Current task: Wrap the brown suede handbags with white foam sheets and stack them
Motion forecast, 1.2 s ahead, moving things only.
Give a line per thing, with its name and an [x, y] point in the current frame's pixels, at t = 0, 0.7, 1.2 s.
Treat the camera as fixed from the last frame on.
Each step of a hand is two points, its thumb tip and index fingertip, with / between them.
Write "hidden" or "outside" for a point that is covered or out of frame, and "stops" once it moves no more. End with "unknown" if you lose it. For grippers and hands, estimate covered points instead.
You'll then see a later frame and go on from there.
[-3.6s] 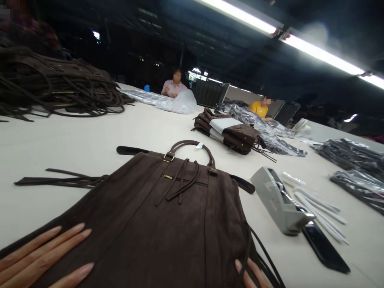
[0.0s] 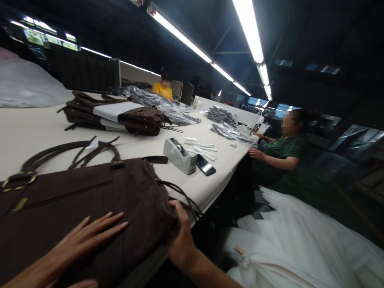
brown suede handbag: [69, 220] [110, 186] [66, 204]
right hand: [158, 223]/[161, 206] [160, 195]/[152, 188] [165, 181]/[157, 185]

